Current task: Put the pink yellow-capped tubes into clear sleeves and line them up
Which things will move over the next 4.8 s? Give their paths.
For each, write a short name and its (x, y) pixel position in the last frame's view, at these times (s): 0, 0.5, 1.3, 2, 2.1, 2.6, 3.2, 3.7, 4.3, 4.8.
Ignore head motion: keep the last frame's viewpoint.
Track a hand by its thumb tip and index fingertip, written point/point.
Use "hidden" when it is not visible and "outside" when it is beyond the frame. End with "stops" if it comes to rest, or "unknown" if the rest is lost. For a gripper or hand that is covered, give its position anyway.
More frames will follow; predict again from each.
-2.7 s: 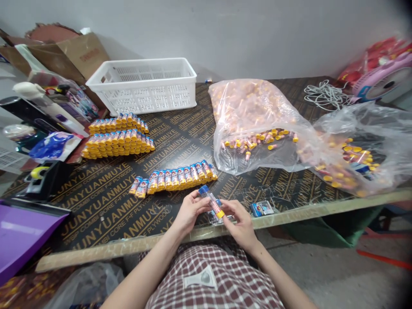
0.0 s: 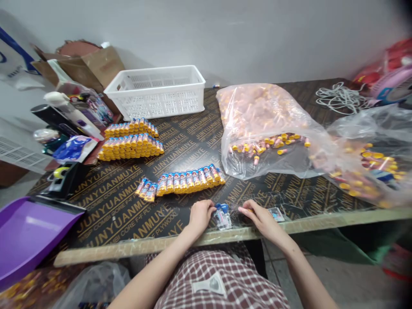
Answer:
pink yellow-capped tube: (242, 210) (240, 202) (240, 203) (234, 203) (235, 204) (228, 208) (226, 222) (226, 222) (212, 219) (148, 192)
clear sleeve with blue top: hidden hidden (219, 211) (213, 199) (212, 199) (214, 202) (224, 216) (224, 216) (210, 214) (148, 187)
left hand: (215, 209)/(215, 211) (215, 210)/(214, 212) (215, 208)/(215, 210) (211, 198)/(208, 199) (210, 197)/(208, 201) (207, 194)/(208, 201) (227, 214)/(228, 216) (228, 215)/(228, 216) (215, 213)/(212, 215) (152, 182)/(148, 186)
right hand: (243, 210)/(244, 213) (246, 207)/(244, 200) (246, 209)/(243, 203) (243, 214)/(239, 206) (243, 215)/(240, 206) (238, 218)/(233, 209) (232, 232)/(227, 201) (232, 235)/(228, 202) (234, 189)/(237, 169) (238, 148)/(252, 142)

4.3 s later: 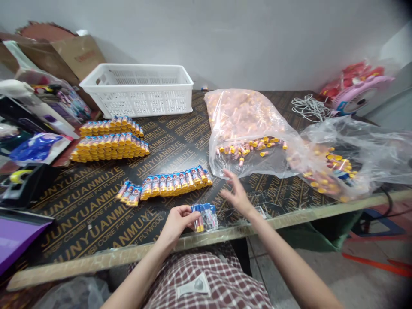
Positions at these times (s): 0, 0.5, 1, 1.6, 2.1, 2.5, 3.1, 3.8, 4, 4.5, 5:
pink yellow-capped tube: (198, 221) (131, 196) (127, 195) hidden hidden hidden hidden hidden hidden hidden hidden
clear sleeve with blue top: (196, 215) (130, 191) (128, 191) hidden hidden hidden hidden hidden hidden hidden hidden
pink yellow-capped tube: hidden hidden hidden hidden (216, 203) (216, 203) (225, 206) (215, 208) (207, 209) (213, 222) (213, 222)
clear sleeve with blue top: hidden hidden hidden hidden hidden (209, 213) (205, 205) (202, 202) (204, 206) (212, 217) (212, 218)
left hand: (201, 214)/(198, 217) (134, 185)/(130, 190) (119, 185)/(124, 186) (192, 206)/(192, 205) (205, 213)/(200, 209) (202, 212)/(203, 212) (204, 208)/(199, 199) (195, 195)/(195, 202) (198, 196)/(199, 198) (214, 215)/(214, 216) (216, 216)/(214, 217)
right hand: (220, 190)/(222, 170) (224, 150)/(237, 144) (226, 154)/(234, 147) (224, 193)/(224, 188) (221, 187)/(218, 178) (223, 186)/(218, 182) (232, 215)/(230, 207) (224, 219)/(219, 208) (219, 222)/(212, 213) (217, 232)/(214, 202) (218, 235)/(216, 203)

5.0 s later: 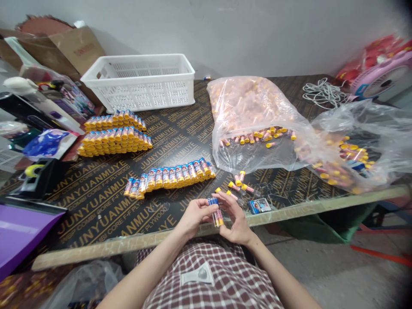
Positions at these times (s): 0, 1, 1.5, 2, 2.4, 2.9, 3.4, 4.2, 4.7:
pink yellow-capped tube: (217, 214) (182, 168) hidden hidden hidden hidden hidden hidden hidden
clear sleeve with blue top: (216, 209) (181, 165) hidden hidden hidden hidden hidden hidden hidden
pink yellow-capped tube: (220, 192) (220, 192) (221, 192) (231, 191) (231, 197) (225, 201) (214, 204) (218, 213) (214, 212)
clear sleeve with blue top: hidden hidden hidden (212, 205) (210, 198) (209, 196) (209, 199) (216, 208) (213, 208)
left hand: (220, 207)/(218, 208) (191, 163)/(182, 160) (211, 206)/(207, 202) (205, 203)/(206, 205) (207, 198)/(201, 195) (201, 188)/(200, 193) (207, 192)/(204, 192) (220, 207)/(220, 208) (215, 206)/(213, 207)
right hand: (222, 226)/(220, 194) (221, 209)/(226, 184) (218, 192)/(219, 183) (229, 192)/(226, 181) (235, 203)/(232, 196) (234, 212)/(230, 202) (226, 215)/(217, 206) (222, 224)/(221, 194) (219, 223)/(224, 191)

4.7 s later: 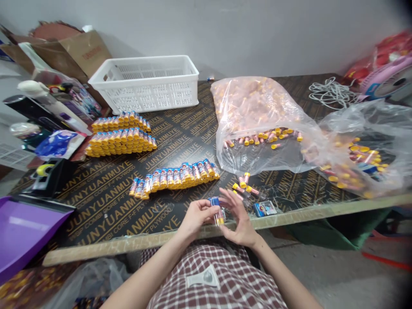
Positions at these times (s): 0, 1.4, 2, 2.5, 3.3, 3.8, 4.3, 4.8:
pink yellow-capped tube: hidden (238, 195) (233, 199) (223, 204) (213, 214) (220, 213) (220, 214) (214, 213)
clear sleeve with blue top: hidden (217, 205) (210, 198) (208, 197) (211, 208) (219, 208) (219, 209) (213, 208)
left hand: (220, 208)/(217, 209) (211, 203)/(213, 202) (209, 198)/(205, 194) (200, 189)/(200, 194) (212, 196)/(212, 201) (222, 205)/(221, 207) (223, 207)/(221, 209) (216, 205)/(211, 208)
right hand: (223, 225)/(228, 193) (238, 197)/(234, 185) (239, 207)/(239, 200) (231, 214)/(228, 207) (224, 228)/(219, 201) (225, 224)/(220, 194) (224, 224)/(222, 194) (218, 222)/(223, 188)

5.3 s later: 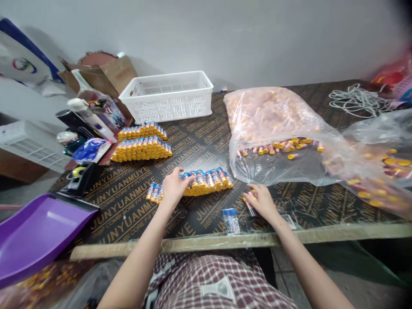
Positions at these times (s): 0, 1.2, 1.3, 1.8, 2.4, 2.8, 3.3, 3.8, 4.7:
pink yellow-capped tube: hidden (243, 207) (250, 206) (244, 210) (232, 213) (237, 224) (236, 224) (233, 223) hidden
clear sleeve with blue top: hidden (230, 216) (231, 215) (225, 205) (227, 209) (234, 218) (233, 219) (230, 219) hidden
pink yellow-capped tube: (262, 188) (262, 188) (262, 188) (262, 188) (262, 188) (262, 188) (262, 188) (262, 188) (242, 200)
pink yellow-capped tube: (274, 200) (274, 200) (274, 200) (274, 200) (274, 200) (274, 200) (274, 200) (274, 200) (252, 200)
left hand: (192, 175)/(184, 170) (225, 214)/(224, 216) (225, 212)/(223, 214) (221, 200)/(219, 203) (223, 200)/(222, 198) (237, 216)/(237, 219) (238, 218)/(237, 222) (234, 216)/(233, 220) (211, 195)/(209, 198)
right hand: (245, 193)/(246, 186) (245, 213)/(239, 193) (247, 211)/(243, 193) (251, 223)/(246, 211) (243, 226)/(234, 216) (240, 232)/(241, 201) (240, 237)/(239, 204) (233, 233)/(236, 201) (242, 200)/(242, 193)

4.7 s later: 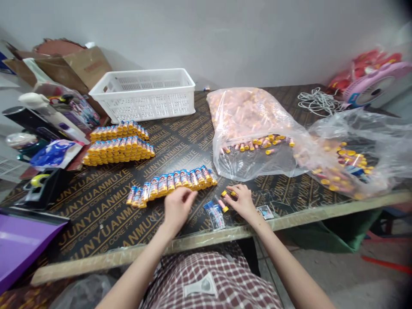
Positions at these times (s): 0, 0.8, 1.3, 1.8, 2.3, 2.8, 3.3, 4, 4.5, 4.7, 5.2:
pink yellow-capped tube: (221, 204) (229, 203) (222, 209) (216, 213) (219, 221) (219, 221) (211, 187) hidden hidden hidden hidden
clear sleeve with blue top: hidden (210, 206) (207, 202) (212, 208) (217, 217) (217, 216) (210, 183) hidden hidden hidden hidden
pink yellow-capped tube: (226, 196) (232, 193) (232, 193) (232, 193) (232, 193) (232, 193) hidden hidden (229, 191) (229, 193) (232, 205)
clear sleeve with blue top: hidden hidden hidden hidden hidden hidden hidden hidden (216, 214) (217, 214) (212, 204)
left hand: (196, 193)/(193, 197) (209, 204)/(204, 203) (200, 194)/(200, 200) (211, 202)/(208, 198) (221, 215)/(219, 214) (221, 215)/(218, 214) (216, 185)/(214, 187) (217, 196)/(213, 197) (210, 211)/(211, 213) (210, 212)/(210, 213) (209, 202)/(207, 201)
right hand: (226, 196)/(226, 189) (230, 207)/(228, 202) (230, 221)/(225, 208) (225, 222)/(219, 206) (224, 232)/(219, 201) (225, 232)/(221, 200) (221, 192)/(227, 172) (226, 176)/(225, 166) (227, 194)/(225, 186) (231, 195)/(227, 181) (237, 213)/(232, 204)

